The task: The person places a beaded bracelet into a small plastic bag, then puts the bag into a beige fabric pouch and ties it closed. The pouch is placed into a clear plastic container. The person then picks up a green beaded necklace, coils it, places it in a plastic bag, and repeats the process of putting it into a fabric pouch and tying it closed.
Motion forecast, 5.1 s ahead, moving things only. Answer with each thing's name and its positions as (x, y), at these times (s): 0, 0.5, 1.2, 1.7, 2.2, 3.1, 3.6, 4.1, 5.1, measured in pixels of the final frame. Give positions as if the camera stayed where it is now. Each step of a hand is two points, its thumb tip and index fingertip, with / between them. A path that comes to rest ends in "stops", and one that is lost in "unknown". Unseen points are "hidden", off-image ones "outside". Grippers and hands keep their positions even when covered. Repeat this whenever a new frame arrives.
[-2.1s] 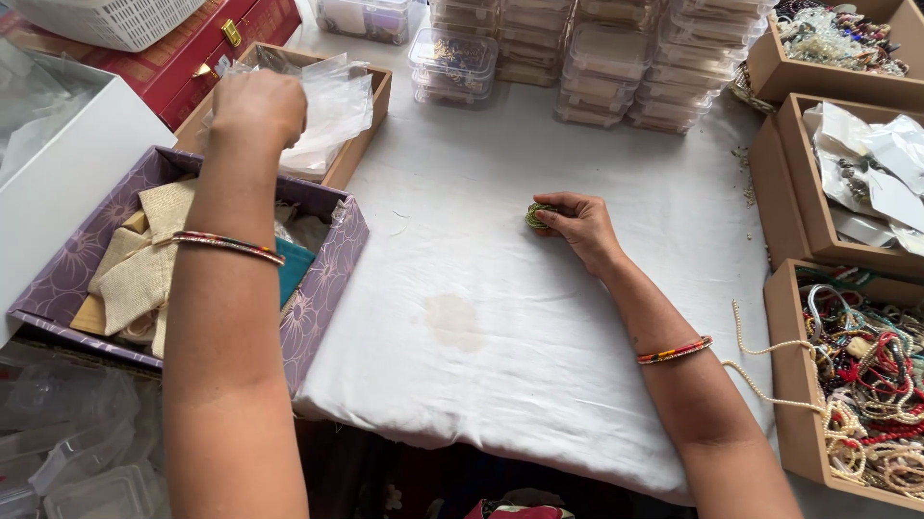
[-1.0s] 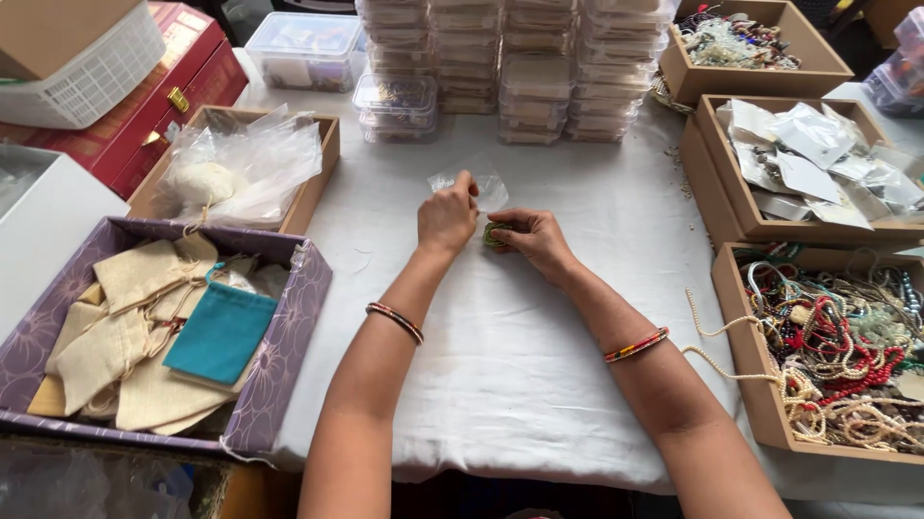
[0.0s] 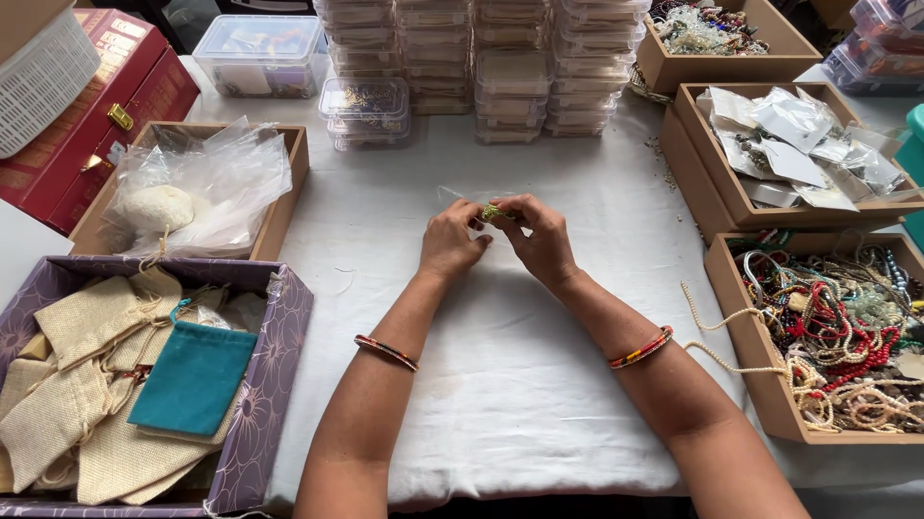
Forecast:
green beaded bracelet: (491, 213) (489, 217) (486, 221) (530, 230) (488, 247) (492, 247) (496, 217) (484, 235) (499, 247)
small clear zip bag: (462, 205) (451, 209) (481, 221) (520, 195) (498, 201) (485, 222) (481, 203) (478, 213) (497, 220)
left hand: (489, 241)/(489, 220) (475, 231)/(499, 206) (463, 216)/(486, 202) (449, 194)/(451, 165) (486, 211)/(487, 204) (477, 221)/(477, 214) (442, 191)/(464, 190) (458, 199)/(468, 212) (499, 248)/(489, 209)
right hand: (496, 218)/(499, 205) (486, 236)/(495, 233) (482, 239)/(489, 222) (518, 192)/(533, 185) (538, 182)/(552, 155) (502, 218)/(499, 209) (494, 220)/(491, 211) (490, 229)/(487, 229) (503, 211)/(500, 213)

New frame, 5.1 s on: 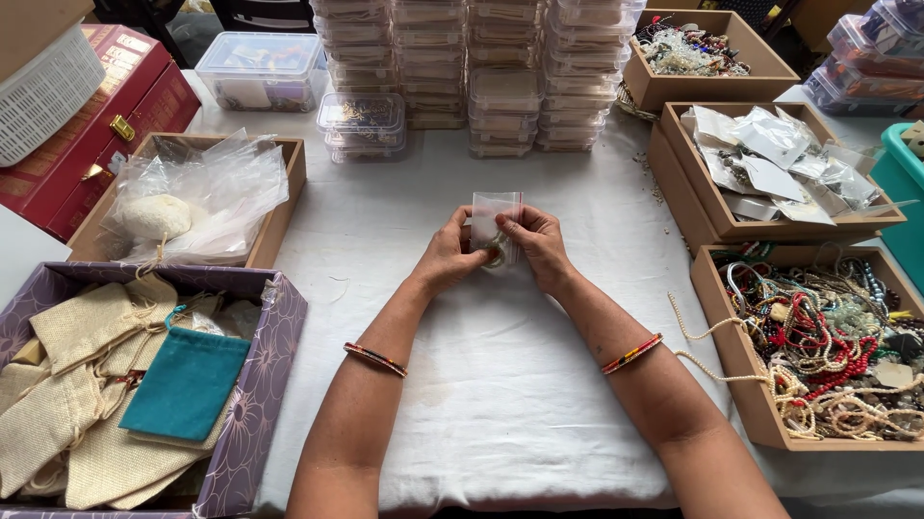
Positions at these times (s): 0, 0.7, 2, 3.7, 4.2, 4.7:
green beaded bracelet: (497, 252) (487, 229) (474, 254) (482, 249) (484, 239) (494, 236)
small clear zip bag: (495, 226) (480, 211) (474, 233) (478, 228) (484, 217) (492, 229)
beige fabric drawstring pouch: (82, 323) (82, 323) (82, 323) (86, 207) (412, 205) (439, 209)
left hand: (497, 253)/(488, 215) (497, 245)/(482, 200) (459, 225)/(468, 223) (64, 161)/(30, 159) (451, 220)/(452, 216) (466, 223)/(466, 222)
right hand: (502, 218)/(499, 219) (502, 216)/(508, 202) (483, 232)/(477, 225) (484, 224)/(478, 217) (495, 213)/(485, 205) (514, 214)/(496, 208)

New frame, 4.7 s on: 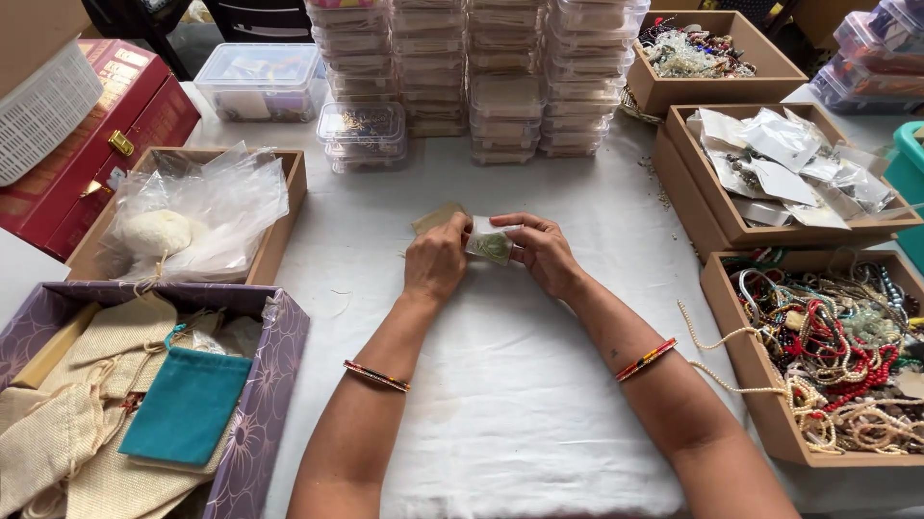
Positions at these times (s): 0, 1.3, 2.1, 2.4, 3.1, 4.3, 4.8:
small clear zip bag: (489, 239) (470, 257) hidden hidden hidden hidden hidden
beige fabric drawstring pouch: (437, 222) (481, 231) (480, 237) (475, 241) (484, 239) (495, 243) (496, 242)
left hand: (465, 233)/(465, 232) (478, 258)/(493, 237) (470, 239)/(478, 220) (474, 241)/(483, 215) (478, 252)/(475, 243) (465, 256)/(469, 243) (456, 248)/(457, 249)
right hand: (511, 225)/(493, 219) (486, 264)/(479, 262) (485, 256)/(486, 253) (487, 255)/(482, 243) (490, 261)/(496, 244) (509, 270)/(517, 249) (535, 229)/(533, 230)

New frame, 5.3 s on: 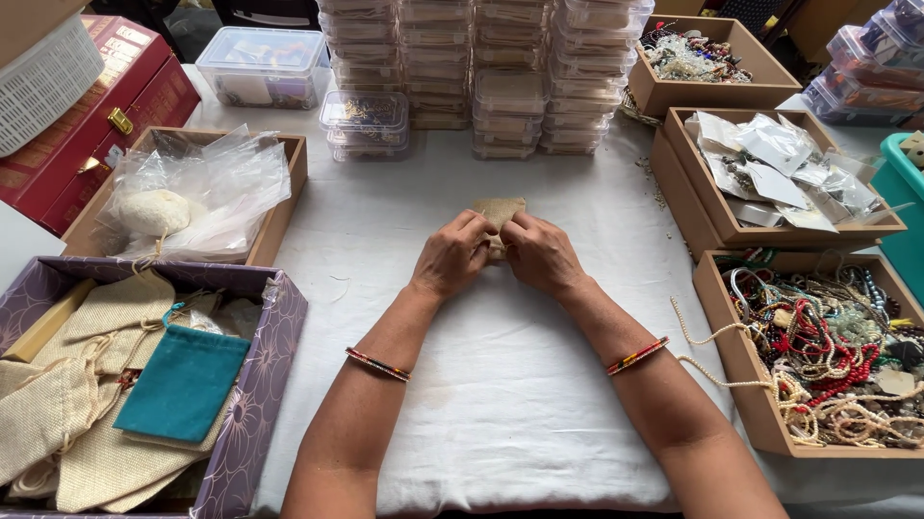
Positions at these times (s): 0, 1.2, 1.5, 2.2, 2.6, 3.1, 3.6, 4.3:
beige fabric drawstring pouch: (498, 223) (494, 228) (504, 201) (495, 212) (490, 240) (483, 233) (489, 222) (491, 220)
left hand: (483, 241)/(489, 231) (475, 231)/(478, 201) (492, 224)/(468, 177) (472, 224)/(478, 206) (465, 233)/(472, 233) (441, 244)/(438, 241) (479, 232)/(479, 228) (479, 244)/(485, 222)
right hand: (509, 240)/(508, 235) (488, 253)/(488, 232) (530, 199)/(527, 195) (508, 212)/(507, 205) (496, 241)/(500, 241) (476, 270)/(483, 260) (490, 257)/(480, 252) (494, 248)/(494, 247)

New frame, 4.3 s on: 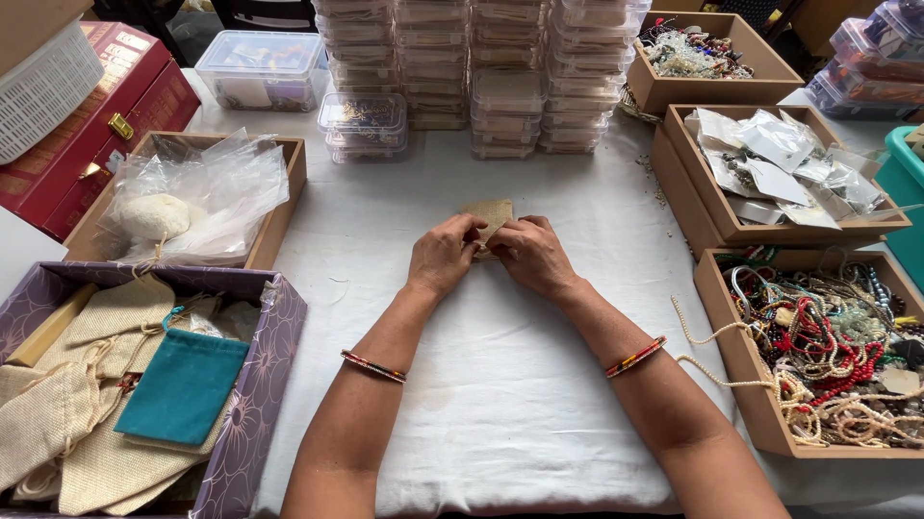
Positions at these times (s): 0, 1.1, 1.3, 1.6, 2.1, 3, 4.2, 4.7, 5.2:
beige fabric drawstring pouch: (489, 222) (487, 224) (488, 226) (490, 232) (494, 239) (485, 237) (494, 243) (492, 246) (490, 238)
left hand: (477, 246)/(483, 224) (475, 236)/(475, 233) (486, 246)/(482, 234) (478, 242)/(478, 242) (484, 236)/(485, 221) (481, 249)/(478, 234) (497, 241)/(490, 220) (495, 246)/(487, 229) (491, 236)/(488, 228)
right hand: (493, 250)/(493, 248) (492, 253)/(490, 233) (496, 245)/(495, 237) (493, 254)/(494, 244) (497, 238)/(493, 225) (493, 247)/(493, 235) (510, 218)/(514, 220) (503, 226)/(506, 225) (500, 228)/(504, 220)

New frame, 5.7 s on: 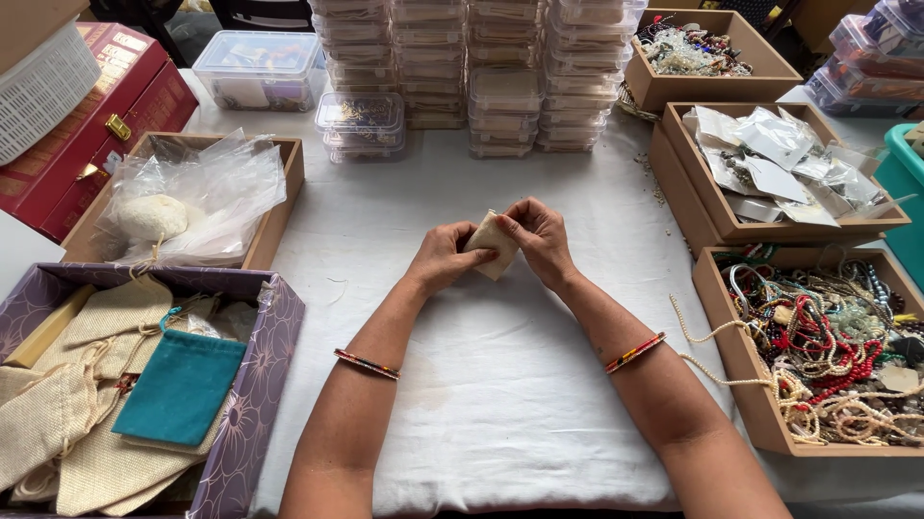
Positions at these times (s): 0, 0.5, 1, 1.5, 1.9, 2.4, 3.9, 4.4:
beige fabric drawstring pouch: (492, 244) (491, 242) (495, 240) (495, 243) (499, 247) (503, 246) (530, 217) (527, 221)
left hand: (497, 257)/(489, 241) (497, 255)/(478, 217) (501, 253)/(481, 206) (495, 252)/(477, 198) (502, 257)/(480, 197) (505, 256)/(492, 201) unknown
right hand: (499, 220)/(503, 222) (497, 225)/(493, 228) (505, 214)/(499, 224) (502, 218)/(495, 211) (504, 219)/(500, 217) (506, 214)/(499, 218) (529, 196)/(544, 193) (523, 199)/(539, 194)

